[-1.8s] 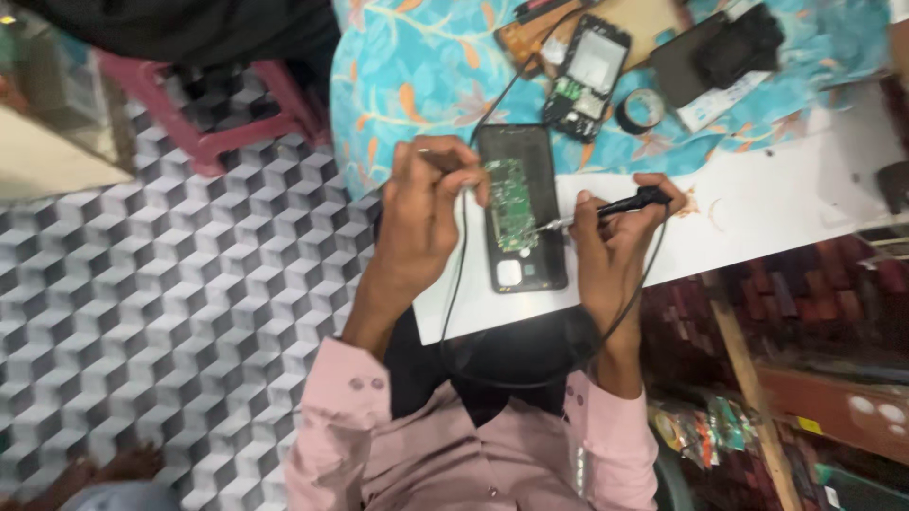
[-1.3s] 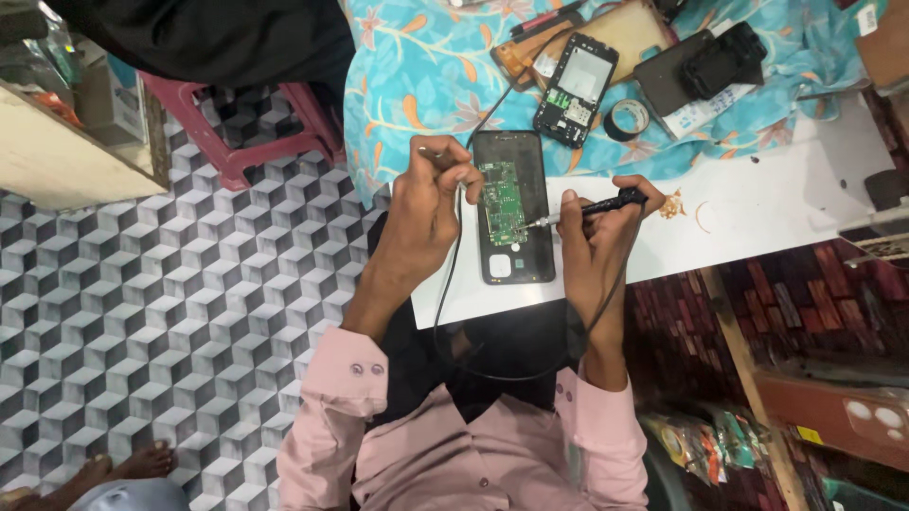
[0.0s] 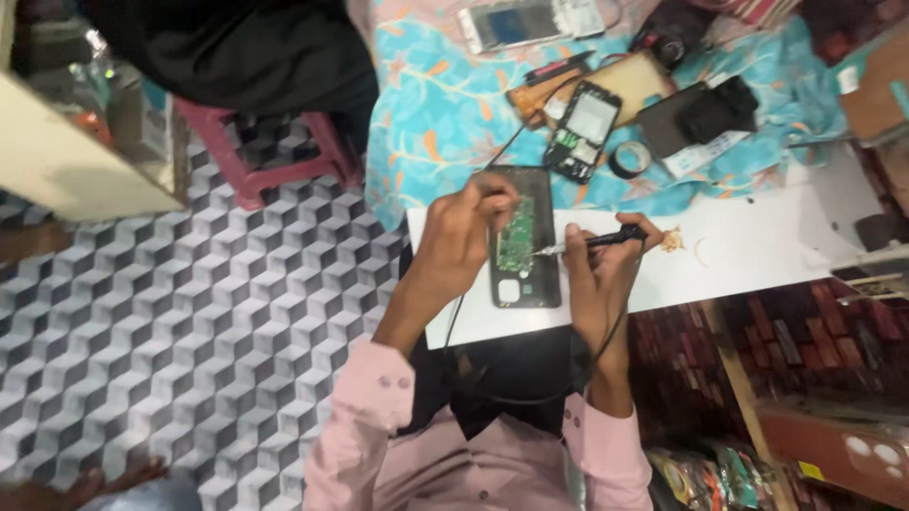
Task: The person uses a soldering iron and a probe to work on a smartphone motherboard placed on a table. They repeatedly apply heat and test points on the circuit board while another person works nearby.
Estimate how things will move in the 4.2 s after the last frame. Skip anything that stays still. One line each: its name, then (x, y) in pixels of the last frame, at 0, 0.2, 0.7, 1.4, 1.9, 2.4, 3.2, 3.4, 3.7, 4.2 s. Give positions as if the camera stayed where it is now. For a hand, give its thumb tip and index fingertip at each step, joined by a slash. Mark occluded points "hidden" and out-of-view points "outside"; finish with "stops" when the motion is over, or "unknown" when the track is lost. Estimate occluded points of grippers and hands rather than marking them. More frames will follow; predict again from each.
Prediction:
left hand: (495, 197)/(509, 196) (497, 198)/(507, 206) (504, 198)/(514, 211) (493, 194)/(504, 215) (492, 198)/(496, 216) (485, 196)/(497, 206) (498, 203)/(499, 217) (497, 201)/(501, 216) stops
right hand: (584, 232)/(620, 227) (584, 233)/(629, 226) (577, 235)/(623, 221) (580, 235)/(618, 218) (585, 238)/(628, 224) (578, 246)/(621, 232) (578, 237)/(630, 222) (564, 240)/(616, 232) (561, 237)/(610, 230) (546, 237)/(552, 273)

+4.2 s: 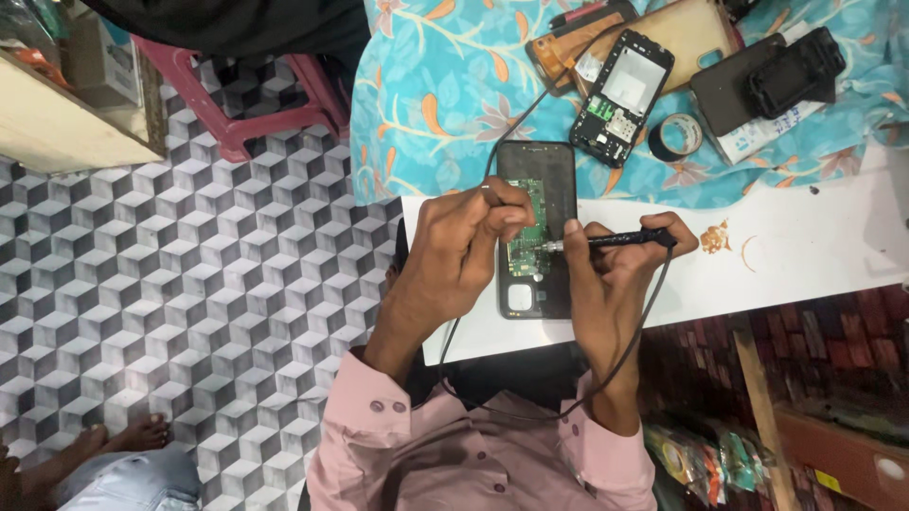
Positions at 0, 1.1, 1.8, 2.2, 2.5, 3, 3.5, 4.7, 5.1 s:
right hand: (564, 229)/(570, 272) (573, 237)/(575, 264) (557, 234)/(559, 276) (562, 241)/(569, 273) (568, 243)/(570, 284) (574, 240)/(572, 269) (574, 241)/(569, 275) (565, 236)/(572, 276) (581, 234)/(643, 231)

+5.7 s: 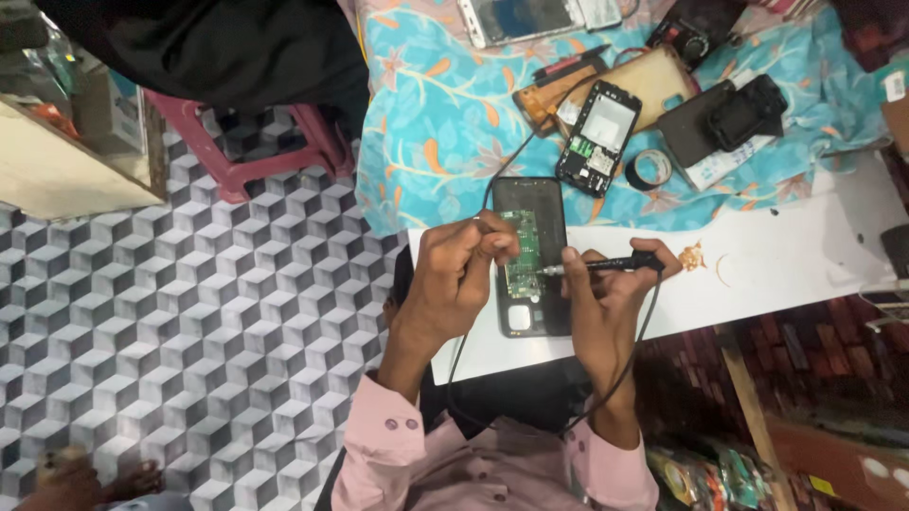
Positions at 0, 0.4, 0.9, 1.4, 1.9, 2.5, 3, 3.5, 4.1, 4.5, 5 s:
black corded soldering iron: (602, 265) (601, 264) (611, 269) (602, 268) (597, 272) (599, 269) (601, 275) (599, 271) (611, 274) (590, 276) (590, 279)
right hand: (571, 250)/(627, 242) (567, 253)/(615, 244) (581, 251)/(619, 250) (566, 258)/(565, 279) (563, 265)/(560, 286) (566, 264)/(568, 289) (563, 270)/(567, 293) (565, 265)/(562, 287) (570, 260)/(572, 295) (549, 264)/(550, 301) (554, 269)/(551, 301)

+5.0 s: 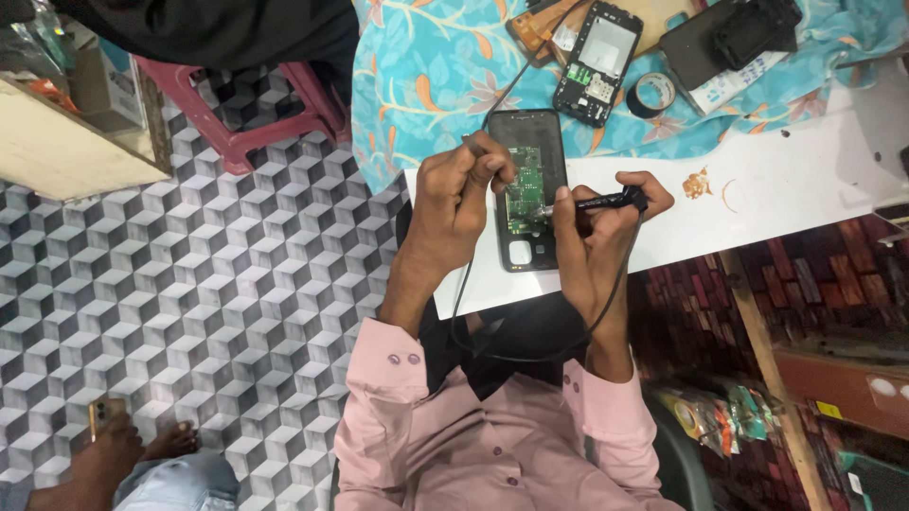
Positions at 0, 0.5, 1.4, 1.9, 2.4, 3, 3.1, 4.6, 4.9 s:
right hand: (553, 195)/(553, 231) (559, 197)/(561, 232) (561, 204)/(556, 239) (558, 205)/(557, 234) (566, 197)/(560, 241) (561, 197)/(560, 232) (564, 201)/(566, 215) (564, 194)/(602, 176) (562, 188)/(591, 179)

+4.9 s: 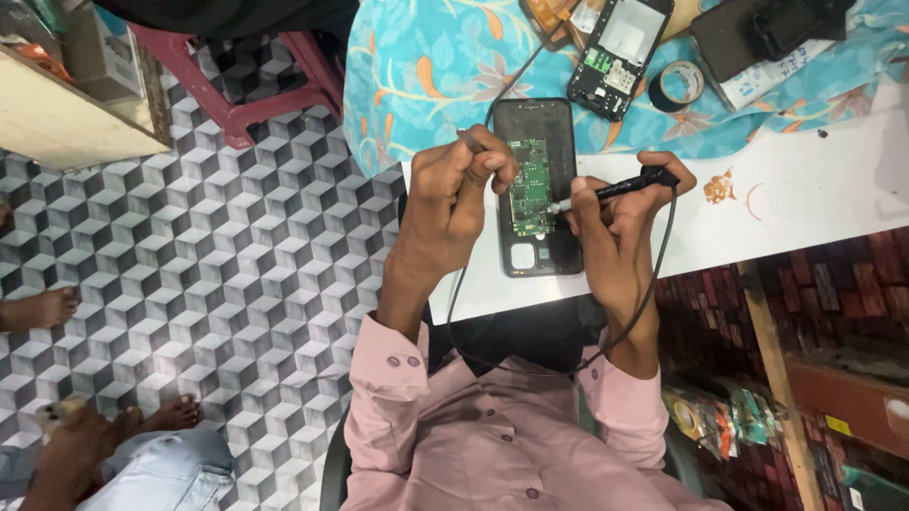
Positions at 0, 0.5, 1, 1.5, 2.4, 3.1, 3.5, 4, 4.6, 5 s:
left hand: (499, 148)/(498, 174) (500, 149)/(490, 174) (500, 146)/(491, 171) (498, 144)/(498, 169) (500, 145)/(490, 172) (497, 142)/(495, 171) stops
right hand: (574, 181)/(607, 172) (575, 188)/(613, 168) (573, 186)/(597, 190) (580, 185)/(588, 197) (577, 188)/(620, 180) (583, 192)/(614, 181) (576, 189)/(623, 180) (576, 190)/(576, 215) stops

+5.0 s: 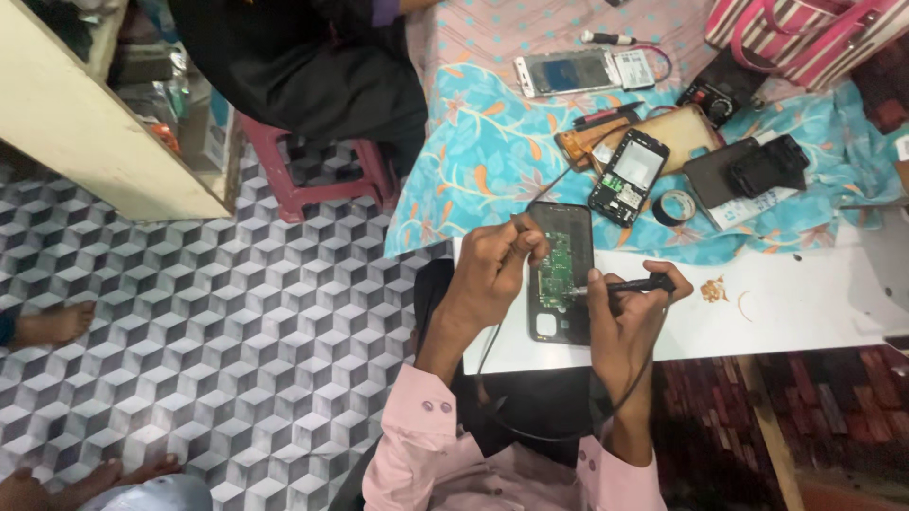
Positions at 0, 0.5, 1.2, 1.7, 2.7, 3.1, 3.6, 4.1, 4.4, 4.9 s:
left hand: (535, 234)/(534, 254) (534, 227)/(529, 253) (527, 231)/(529, 253) (528, 232)/(527, 254) (542, 244)/(542, 247) (536, 235)/(551, 241) (532, 237)/(549, 242) (531, 247)/(543, 255) (532, 249)/(539, 262) (518, 241)/(524, 251)
right hand: (588, 277)/(588, 305) (590, 282)/(585, 308) (587, 281)/(590, 315) (584, 284)/(585, 317) (590, 283)/(630, 279) (592, 282)/(640, 273) (593, 277)/(636, 270) (584, 278)/(588, 307) (584, 286)/(597, 308) (611, 277)/(662, 274)

